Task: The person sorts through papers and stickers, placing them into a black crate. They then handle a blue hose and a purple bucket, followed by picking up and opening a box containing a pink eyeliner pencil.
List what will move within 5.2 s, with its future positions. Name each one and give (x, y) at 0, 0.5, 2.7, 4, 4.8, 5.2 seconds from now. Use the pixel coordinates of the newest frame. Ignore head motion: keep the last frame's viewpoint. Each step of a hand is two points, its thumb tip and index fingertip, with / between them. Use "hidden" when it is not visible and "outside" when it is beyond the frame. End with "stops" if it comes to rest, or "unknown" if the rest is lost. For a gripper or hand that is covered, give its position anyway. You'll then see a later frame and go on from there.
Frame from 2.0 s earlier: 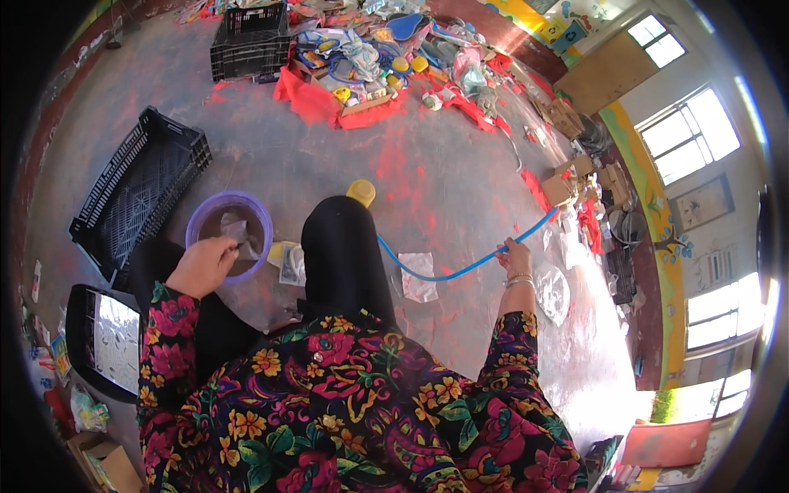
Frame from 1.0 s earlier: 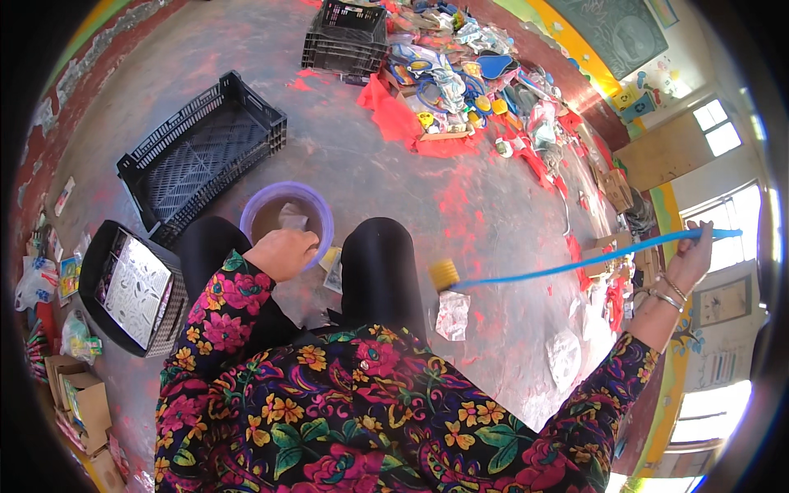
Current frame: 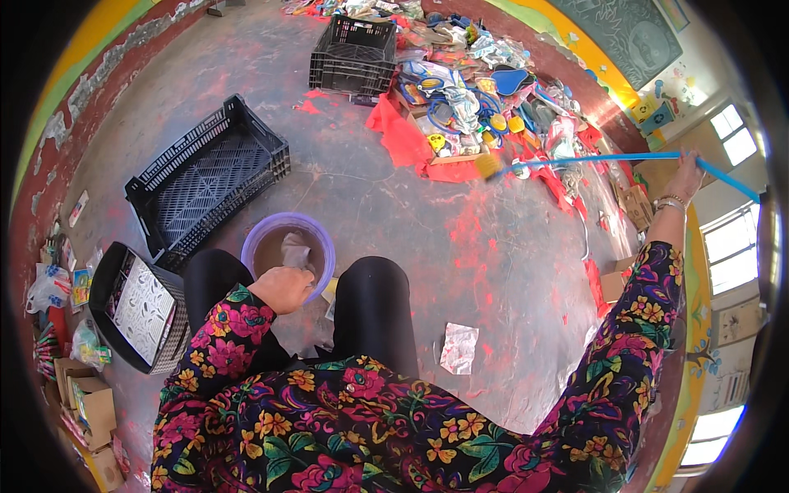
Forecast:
blue hose with yellow bellows pump: (610, 158) (458, 185) stops
left hand: (310, 290)/(304, 286) (309, 293)/(300, 291) (303, 292)/(299, 289) (193, 321)/(194, 299) (196, 280)/(208, 266) (225, 318)/(232, 307)
right hand: (696, 150)/(691, 145) (559, 233)/(550, 234) unknown

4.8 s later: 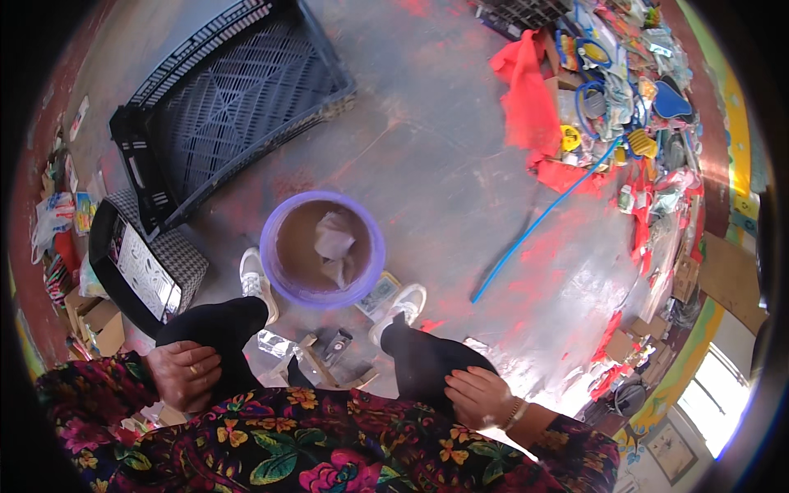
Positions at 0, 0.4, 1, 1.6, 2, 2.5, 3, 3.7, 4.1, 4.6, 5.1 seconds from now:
deep black plastic crate: (524, 15) (524, 15) (524, 15) (524, 15) (524, 15) (524, 15) (524, 15) (524, 15) outside outside outside
left hand: (206, 391)/(216, 374) (245, 414)/(249, 393) (245, 438)/(237, 423) (211, 450)/(209, 441) (222, 381)/(221, 379) (331, 9)/(329, 28) outside outside outside outside outside
right hand: (459, 405)/(452, 392) (431, 419)/(425, 407) (421, 454)/(417, 435) (498, 438)/(496, 420) (522, 410)/(519, 391) (663, 214)/(642, 196) (640, 177)/(624, 170) (561, 9)/(574, 27) (540, 20)/(548, 36) outside outside

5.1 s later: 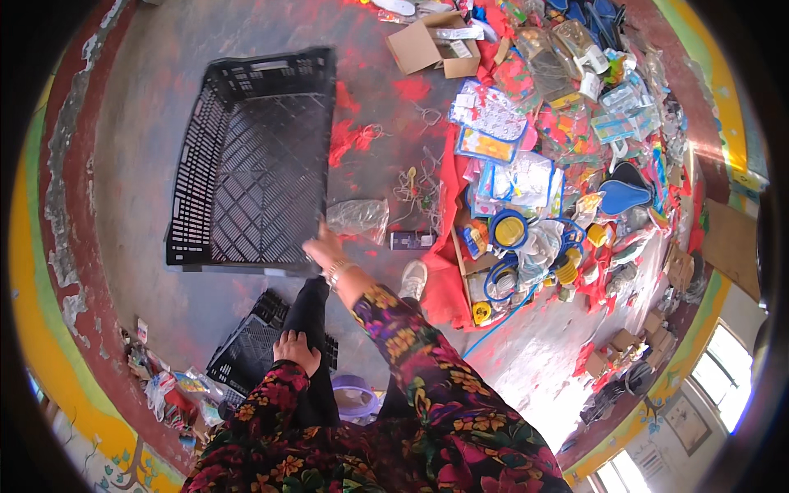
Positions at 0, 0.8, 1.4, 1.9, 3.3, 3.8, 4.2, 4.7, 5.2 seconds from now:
deep black plastic crate: (256, 164) (218, 169) stops
navy and white cosmetic box: (412, 240) (412, 240) (405, 240) (403, 271) outside outside outside outside outside
left hand: (312, 350)/(300, 336) (312, 352)/(301, 336) (311, 357)/(299, 338) (311, 358)/(300, 340) outside/(403, 449) outside outside outside outside
right hand: (307, 245)/(322, 214) (432, 259)/(439, 253) (414, 228)/(414, 220) (411, 257)/(409, 254) outside outside unknown

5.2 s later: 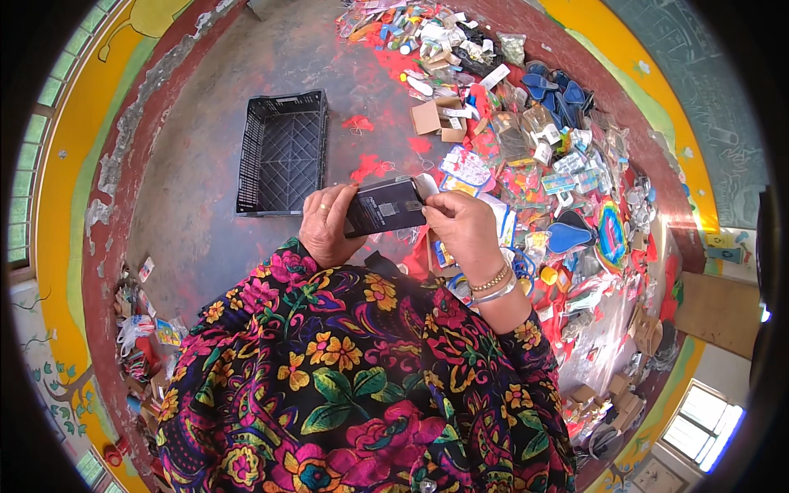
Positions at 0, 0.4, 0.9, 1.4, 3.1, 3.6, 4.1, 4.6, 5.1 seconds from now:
navy and white cosmetic box: (383, 207) (395, 216) (389, 224) (381, 224) (376, 210) (373, 216) (375, 229) stops
black plastic insert tray: hidden hidden (451, 210) (454, 204) (461, 203) (448, 216) (456, 241) (449, 234) (457, 237)
pink eyeliner pencil: hidden hidden hidden hidden (463, 195) (446, 209) (449, 226) (454, 227) (458, 229)
left hand: (358, 232)/(355, 185) (365, 247)/(367, 194) (366, 254)/(365, 199) (354, 253)/(354, 199) (318, 204)/(347, 198) (333, 208)/(347, 199) (335, 212)/(351, 202) (336, 212)/(352, 200) (329, 211)/(345, 203)
right hand: (429, 214)/(431, 208) (447, 213)/(450, 210) (484, 211)/(488, 209) (501, 201)/(498, 200) (487, 188)/(475, 189) (464, 213)/(465, 205) (468, 229)/(465, 218) (462, 235)/(463, 228) (468, 235)/(466, 224)

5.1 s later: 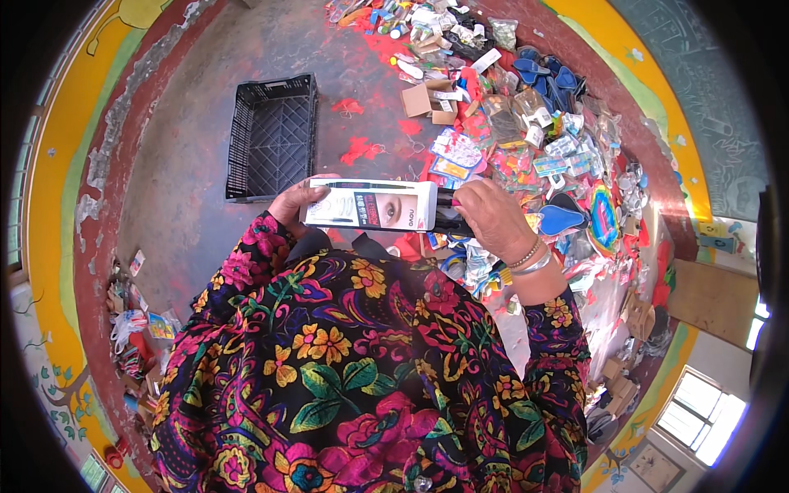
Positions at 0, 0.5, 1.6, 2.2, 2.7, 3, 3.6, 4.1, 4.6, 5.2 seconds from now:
navy and white cosmetic box: (369, 205) (349, 193) (367, 190) (338, 179) (348, 187) (362, 194) (349, 219) (326, 233) (319, 235) (318, 237)
black plastic insert tray: (451, 212) (435, 186) (457, 186) (474, 176) (469, 170) (460, 172) (455, 182) (416, 206) (408, 207) (401, 206)
pink eyeliner pencil: (454, 202) (492, 198) (499, 187) (545, 185) (545, 180) (535, 180) (530, 183) (487, 185) (476, 184) (468, 180)
left hand: (320, 188)/(337, 180) (303, 186)/(317, 174) (321, 183)/(331, 167) (290, 183)/(300, 163) (309, 184)/(311, 165) (320, 187)/(324, 168) (302, 227)/(328, 194) (360, 212)/(366, 214) (397, 206)/(388, 206) (389, 214)/(391, 209)
right hand: (464, 209)/(462, 197) (513, 212)/(517, 203) (481, 179)/(475, 175) (526, 170)/(517, 164) (523, 165)/(516, 154) (514, 165)/(507, 161) (507, 170)/(499, 167) (462, 182)/(453, 174) (451, 180)/(443, 179) (444, 177)/(436, 176)

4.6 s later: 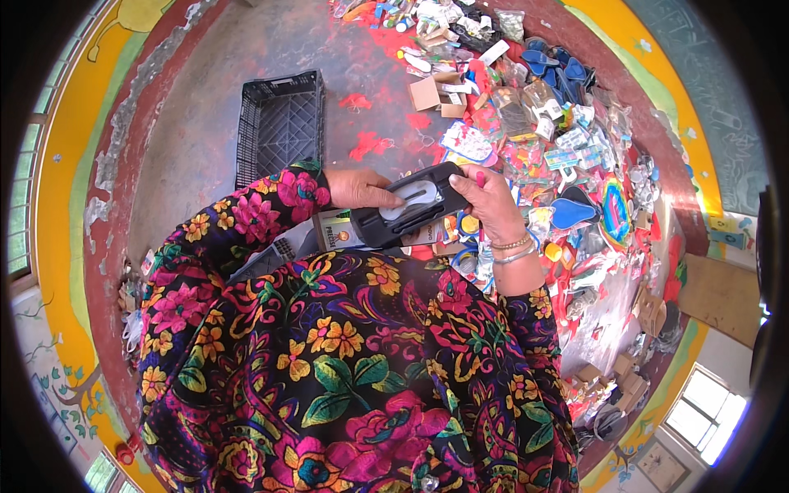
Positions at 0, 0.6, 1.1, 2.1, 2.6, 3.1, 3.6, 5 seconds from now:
navy and white cosmetic box: (323, 234) (322, 237) (367, 222) (382, 199) (410, 191) hidden hidden (468, 148)
black plastic insert tray: (412, 205) (404, 203) (483, 175) (478, 188) (507, 201) (538, 206) (475, 146) (560, 162)
pink eyeliner pencil: (481, 180) (472, 176) (556, 187) (559, 196) (566, 248) (572, 271) (541, 202) (538, 246)
left hand: (400, 204)/(392, 203) (391, 212)/(395, 206) (358, 196)/(386, 211) (365, 225)/(376, 168) (413, 215)/(431, 166) (503, 200)/(506, 201) (437, 147)/(442, 139) (516, 222)/(509, 232)
right hand: (454, 176)/(447, 176) (447, 173)/(440, 172) (537, 171)/(528, 161) (534, 177)/(527, 171) (552, 228)/(551, 218) (566, 248)/(564, 243) (523, 181)/(515, 174) (586, 259)/(567, 245)

